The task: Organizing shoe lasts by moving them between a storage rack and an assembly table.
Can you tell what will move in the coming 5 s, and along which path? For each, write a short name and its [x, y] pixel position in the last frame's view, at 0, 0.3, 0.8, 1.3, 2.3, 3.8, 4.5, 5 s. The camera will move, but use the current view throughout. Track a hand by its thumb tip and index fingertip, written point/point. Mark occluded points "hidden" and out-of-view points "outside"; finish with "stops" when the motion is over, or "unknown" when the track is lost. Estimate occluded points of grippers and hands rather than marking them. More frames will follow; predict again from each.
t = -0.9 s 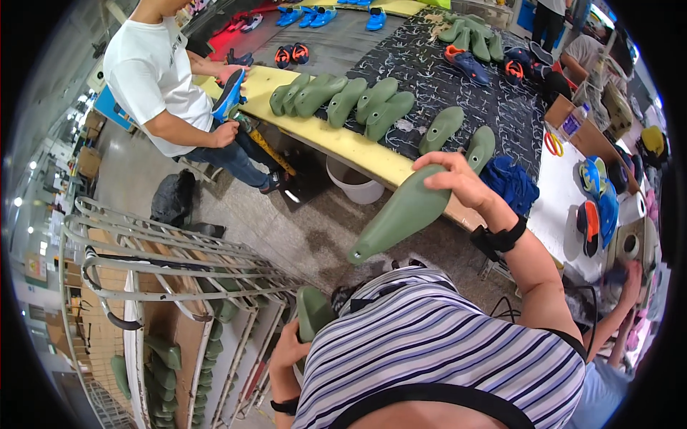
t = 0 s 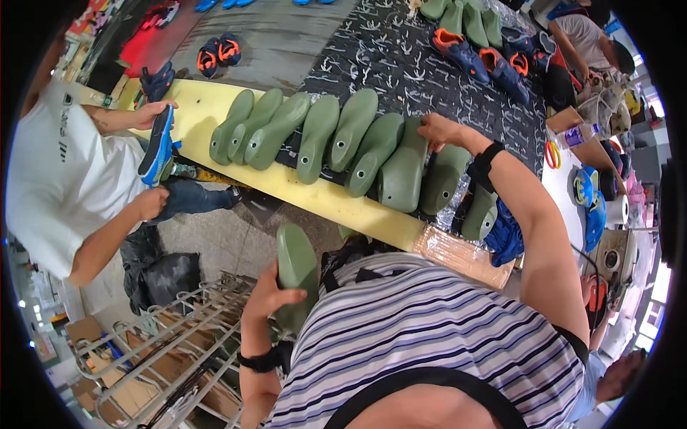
green shoe last: [405, 166] [408, 168] [442, 178] [439, 176] [443, 174] [462, 138] [425, 24] [423, 12]
green shoe last: [296, 273] [334, 246] [387, 187] [421, 171] [415, 172] [378, 143] stops
green shoe last: [444, 178] [444, 178] [444, 178] [444, 178] [444, 178] [444, 178] [444, 178] [473, 180]
green shoe last: [318, 137] [318, 137] [318, 137] [318, 137] [285, 123] [272, 119] stops
green shoe last: [353, 129] [353, 129] [353, 129] [353, 129] [331, 127] [312, 119] stops
green shoe last: [375, 153] [375, 153] [375, 153] [375, 153] [353, 153] [337, 137] stops
left hand: [302, 291]/[295, 263] [341, 259]/[334, 229] [410, 191]/[386, 172] [414, 186]/[407, 167] [283, 143]/[267, 131] [378, 172]/[372, 149] [383, 178]/[378, 152] [378, 169]/[373, 146]
right hand: [413, 129]/[420, 134] [412, 139]/[419, 142] [452, 156]/[444, 152] [452, 155]/[453, 138] [359, 167]/[332, 117] [482, 122]/[483, 125] [431, 43]/[424, 45] [475, 177]/[488, 166]

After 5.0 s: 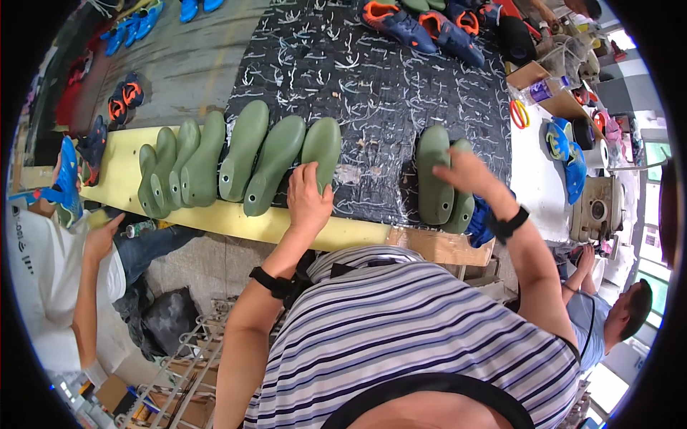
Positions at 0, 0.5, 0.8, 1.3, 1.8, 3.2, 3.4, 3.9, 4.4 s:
green shoe last: [434, 175] [363, 168] stops
green shoe last: [460, 195] [460, 195] [460, 195] [460, 195] [460, 195] [442, 160] [435, 103] outside outside
navy and orange sneaker: [453, 38] [453, 38] [448, 36] [337, 41] [313, 45] stops
navy and orange sneaker: [399, 26] [399, 26] [399, 26] [288, 32] [244, 27] stops
left hand: [326, 186]/[314, 163] [322, 179]/[310, 162] [321, 186]/[310, 169] [319, 189]/[310, 171] [320, 179]/[308, 163] [361, 190]/[357, 171] [361, 194]/[355, 170] [359, 197]/[357, 171] [356, 189]/[357, 164]
right hand: [436, 168]/[448, 151] [390, 150]/[391, 121] [460, 63]/[478, 43] [368, 55]/[363, 40] [465, 146]/[467, 133] [473, 149]/[464, 149] [452, 123]/[443, 122] outside [387, 222]/[381, 220]

